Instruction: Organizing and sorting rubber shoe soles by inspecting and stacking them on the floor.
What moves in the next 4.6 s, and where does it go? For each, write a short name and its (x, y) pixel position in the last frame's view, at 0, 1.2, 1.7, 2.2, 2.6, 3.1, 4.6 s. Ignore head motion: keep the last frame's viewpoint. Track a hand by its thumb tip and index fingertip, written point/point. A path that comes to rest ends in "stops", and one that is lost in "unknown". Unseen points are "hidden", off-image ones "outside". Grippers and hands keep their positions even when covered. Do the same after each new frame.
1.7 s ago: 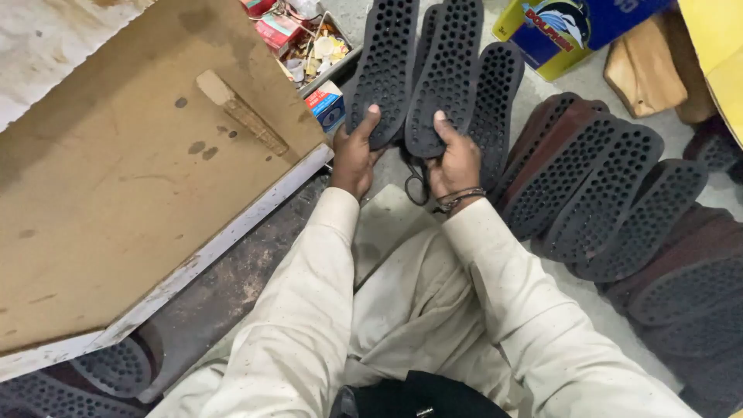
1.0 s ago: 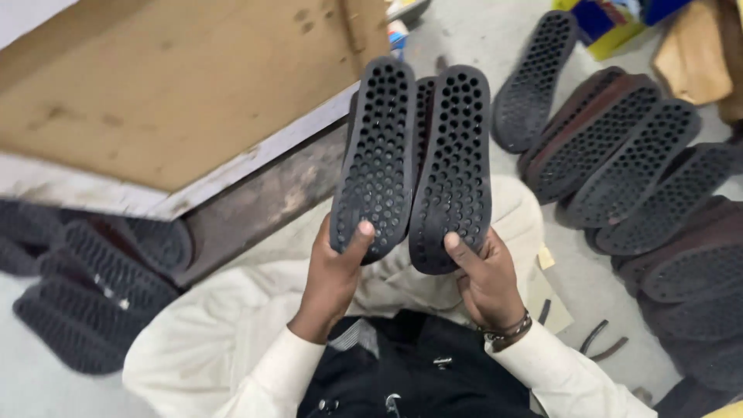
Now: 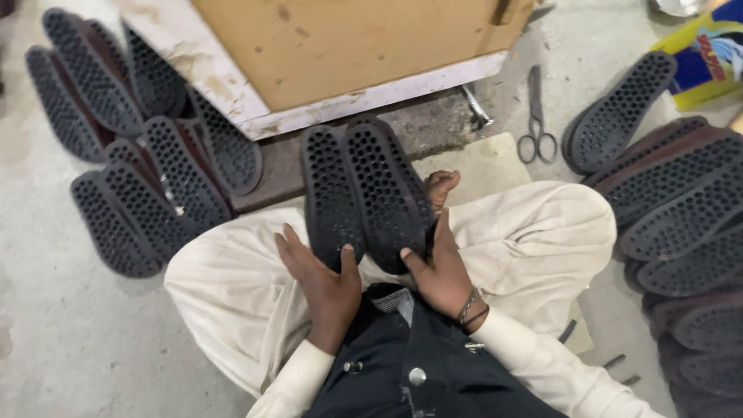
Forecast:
sliding wooden cabinet door: (354, 41) (354, 41) (354, 41) (354, 41) (380, 7) outside outside
perforated black rubber sole: (332, 197) (323, 161) stops
perforated black rubber sole: (390, 195) (374, 156) stops
perforated black rubber sole: (621, 113) (619, 104) (594, 111) (434, 193) (365, 177) (347, 181) (447, 107)
left hand: (346, 248)/(283, 223) (597, 133)/(567, 103) (583, 116)/(561, 108) (409, 225)/(393, 198) (347, 219)/(335, 194) (332, 221)/(323, 203) (436, 162)/(382, 120)
right hand: (396, 245)/(442, 200) (589, 150)/(608, 145) (620, 140)/(641, 135) (552, 68)/(561, 60) (471, 32)/(514, 11) (674, 1)/outside outside

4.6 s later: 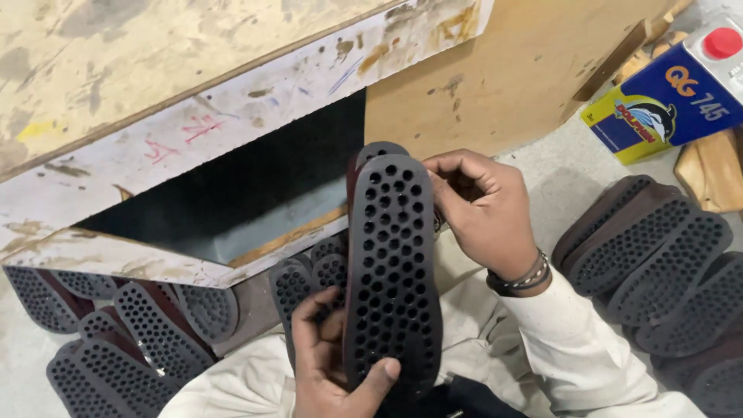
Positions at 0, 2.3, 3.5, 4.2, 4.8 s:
perforated black rubber sole: (394, 279) (346, 290) (349, 342) (350, 353) (325, 364)
perforated black rubber sole: (377, 151) hidden (269, 390) outside (263, 416)
left hand: (391, 354)/(336, 294) (346, 351)/(320, 313) outside/(264, 411) outside outside/(266, 417)
right hand: (426, 173)/(420, 173) (539, 102)/(514, 95) (385, 381)/(370, 372) (393, 396)/(372, 379) (368, 403)/(347, 377)

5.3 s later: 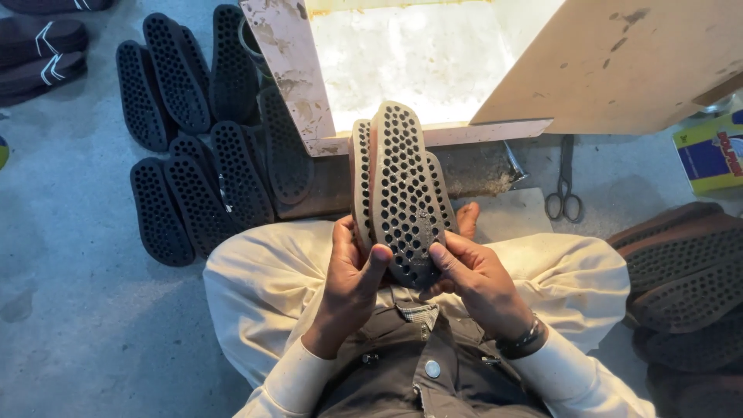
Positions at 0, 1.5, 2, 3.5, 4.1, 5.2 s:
perforated black rubber sole: (389, 177) (389, 177) (389, 177) (386, 224) (370, 192) hidden
perforated black rubber sole: (439, 192) (439, 192) (439, 192) (459, 208) (401, 215) (423, 211)
perforated black rubber sole: (405, 193) (435, 56) (436, 71) stops
left hand: (383, 240)/(374, 217) (383, 203)/(379, 188) (378, 200)/(366, 181) (374, 246)/(371, 232) (395, 243)/(379, 232) (421, 212)/(423, 230)
right hand: (434, 245)/(417, 236) (410, 69)/(461, 32) (454, 99)/(451, 68) (448, 232)/(490, 196) (416, 246)/(438, 192) (454, 241)/(481, 191)

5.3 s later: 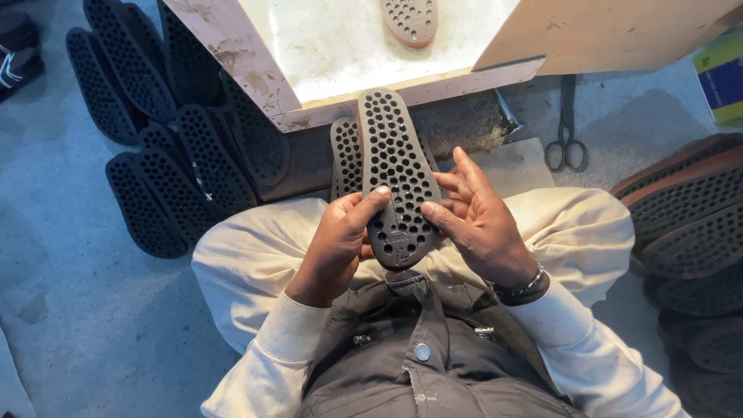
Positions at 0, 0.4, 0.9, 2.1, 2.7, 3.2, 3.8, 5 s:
perforated black rubber sole: (395, 178) (411, 162) (448, 13) outside outside stops
perforated black rubber sole: (409, 17) (409, 17) (409, 17) (409, 17) outside outside (412, 7) (412, 7)
perforated black rubber sole: (346, 157) (346, 157) (346, 157) (346, 157) (346, 157) (346, 157) (346, 157) (311, 208)
perforated black rubber sole: (407, 167) (407, 167) (407, 167) (407, 167) (407, 167) (407, 167) (423, 151) (515, 172)
left hand: (391, 182)/(397, 200) (412, 166)/(411, 185) (448, 51)/(419, 40) outside (433, 6)/outside (439, 29)/outside (383, 136)/(345, 99) (318, 243)/(315, 218)
right hand: (430, 209)/(459, 151) (446, 195)/(474, 140) (482, 148)/(491, 123) (495, 145)/(489, 130) (486, 151)/(479, 135) (475, 154)/(470, 138) (414, 213)/(443, 142) (524, 187)/(525, 160)

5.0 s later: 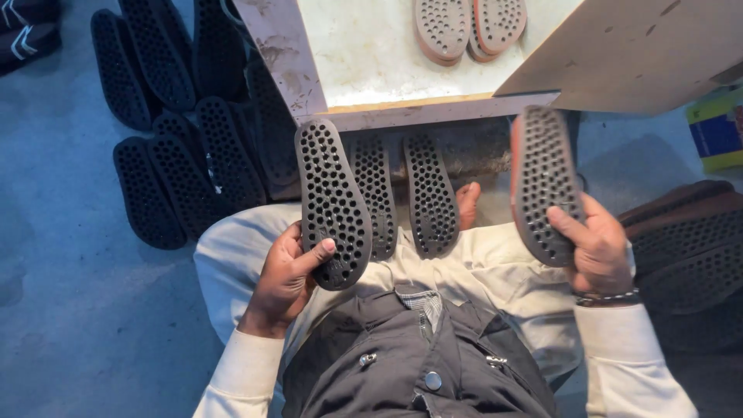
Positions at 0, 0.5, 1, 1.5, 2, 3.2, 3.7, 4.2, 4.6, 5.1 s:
perforated black rubber sole: (332, 204) (399, 210) (400, 214) (402, 214) (409, 213) (468, 53) (509, 14) (518, 13) (511, 9) (511, 9)
perforated black rubber sole: (546, 186) (482, 201) (477, 203) (476, 202) (479, 199) (499, 192) (501, 179) (504, 176) (493, 143) (450, 17)
left hand: (338, 239)/(334, 214) (397, 276)/(387, 214) (380, 243)/(388, 220) (380, 241)/(389, 223) (385, 246)/(391, 225) (452, 82)/(445, 67) outside outside (464, 198)/(445, 172) (425, 59)/(412, 42)
right hand: (546, 204)/(546, 180) (480, 218)/(481, 211) (475, 220)/(476, 215) (475, 220)/(476, 213) (479, 218)/(477, 213) (511, 215)/(488, 204) (513, 221)/(493, 204) (515, 218)/(495, 200) (502, 196)/(495, 170) (475, 180)/(472, 160)

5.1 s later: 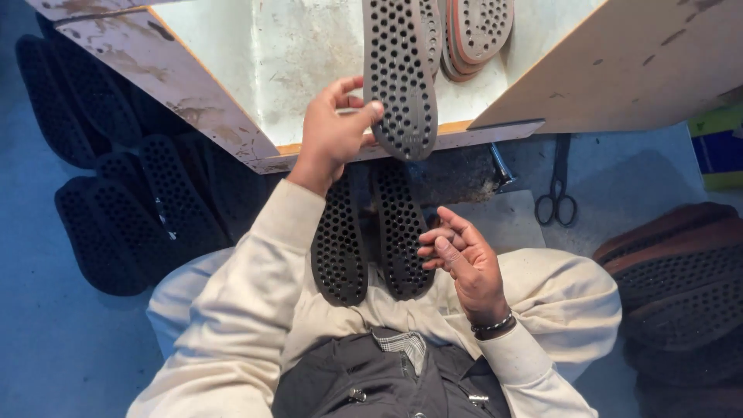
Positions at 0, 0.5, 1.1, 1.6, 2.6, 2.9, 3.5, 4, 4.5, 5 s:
perforated black rubber sole: (399, 70) (418, 39) stops
perforated black rubber sole: (403, 232) (403, 232) (406, 244) (392, 301) (358, 288) (367, 216) (426, 93) (433, 95) stops
left hand: (381, 105)/(367, 81) (387, 35)/(386, 27) (380, 261)/(368, 234) (379, 332)/(387, 274) (347, 249)/(356, 219) (302, 184)/(317, 158) (365, 80)/(377, 83) (381, 88)/(375, 94) (378, 105)/(370, 100) (382, 92)/(382, 88)
right hand: (442, 241)/(441, 211) (446, 233)/(442, 214) (425, 247)/(427, 220) (427, 260)/(423, 242) (428, 256)/(416, 243) (429, 257)/(417, 242) (440, 248)/(427, 235) (441, 248)/(428, 235) (439, 249)/(427, 240) (438, 252)/(426, 242)

